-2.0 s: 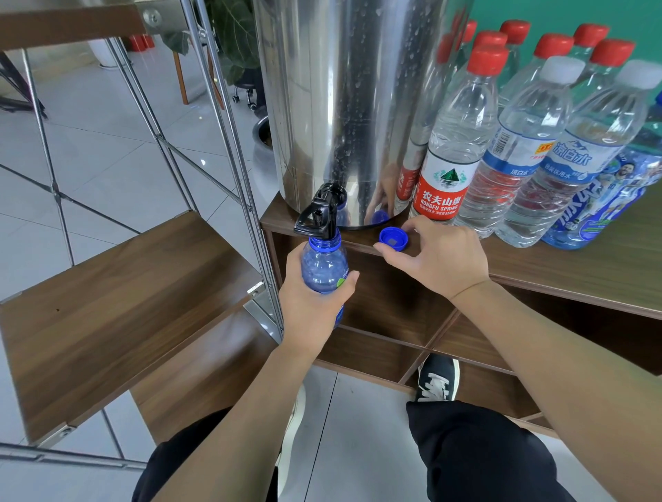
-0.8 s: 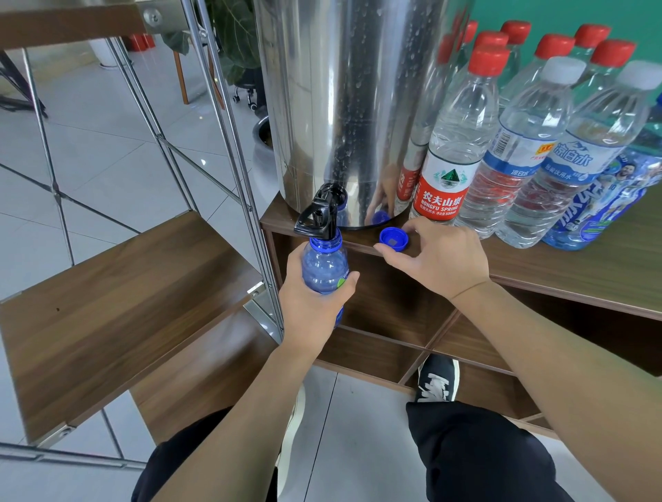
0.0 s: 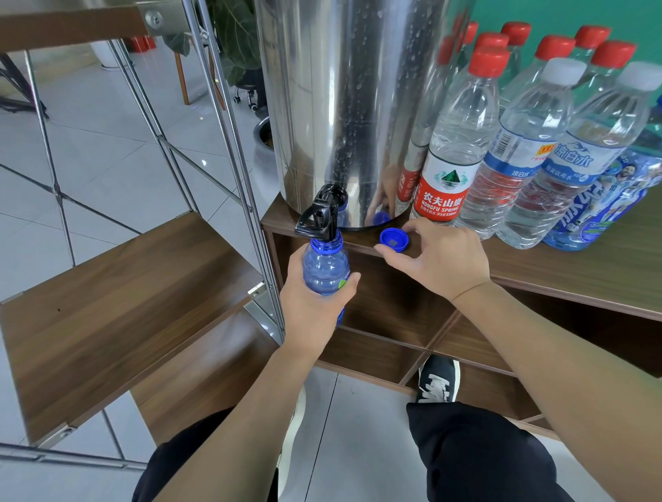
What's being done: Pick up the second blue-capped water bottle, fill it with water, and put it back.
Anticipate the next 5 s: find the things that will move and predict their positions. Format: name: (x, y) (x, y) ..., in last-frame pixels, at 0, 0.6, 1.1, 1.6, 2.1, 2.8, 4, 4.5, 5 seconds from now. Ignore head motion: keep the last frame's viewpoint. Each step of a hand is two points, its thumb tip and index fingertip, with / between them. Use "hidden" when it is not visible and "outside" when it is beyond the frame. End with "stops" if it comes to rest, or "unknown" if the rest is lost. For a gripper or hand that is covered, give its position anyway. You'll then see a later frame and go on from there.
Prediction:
black dispenser tap lever: (317, 220) (317, 220) (317, 220) (317, 220) (316, 220) (315, 219) (315, 217) (318, 204) (317, 182)
right hand: (382, 245)/(409, 237) (383, 247)/(405, 230) (369, 227)/(381, 209) (313, 238)/(309, 213) (313, 238)/(318, 214) (316, 237)/(322, 216) (316, 232)/(323, 211) (312, 208)/(328, 198) (314, 180)/(335, 189)

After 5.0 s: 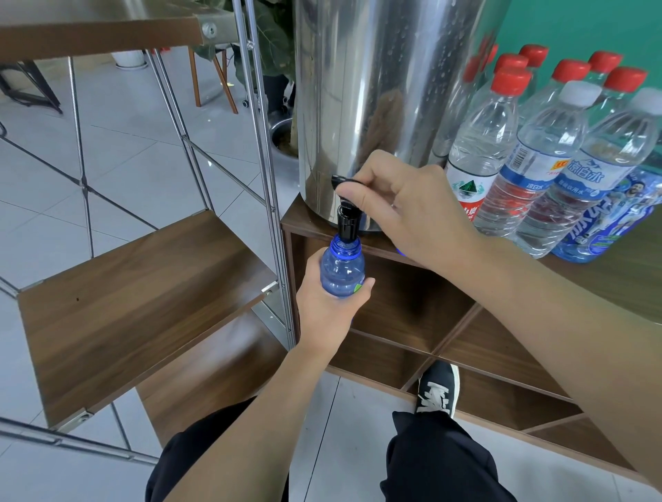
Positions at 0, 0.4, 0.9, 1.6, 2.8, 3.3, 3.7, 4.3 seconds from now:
blue-tinted plastic water bottle: (342, 274) (342, 274) (342, 277) (351, 291) (364, 313) (365, 312) (359, 304) (367, 308)
blue bottle cap: (411, 244) (411, 244) (412, 242) (384, 254) (383, 281) (384, 279) (379, 267) (381, 267)
left hand: (371, 282)/(336, 249) (372, 283)/(336, 250) (372, 286)/(338, 254) (380, 300)/(351, 259) (394, 331)/(369, 284) (396, 330)/(370, 280) (390, 317)/(364, 275) (395, 318)/(373, 273)
right hand: (346, 183)/(363, 192) (412, 185)/(407, 199) (398, 249)/(414, 230) (373, 276)/(372, 227) (389, 298)/(357, 276) (366, 293)/(375, 274) (353, 270)/(381, 267) (362, 257)/(386, 255)

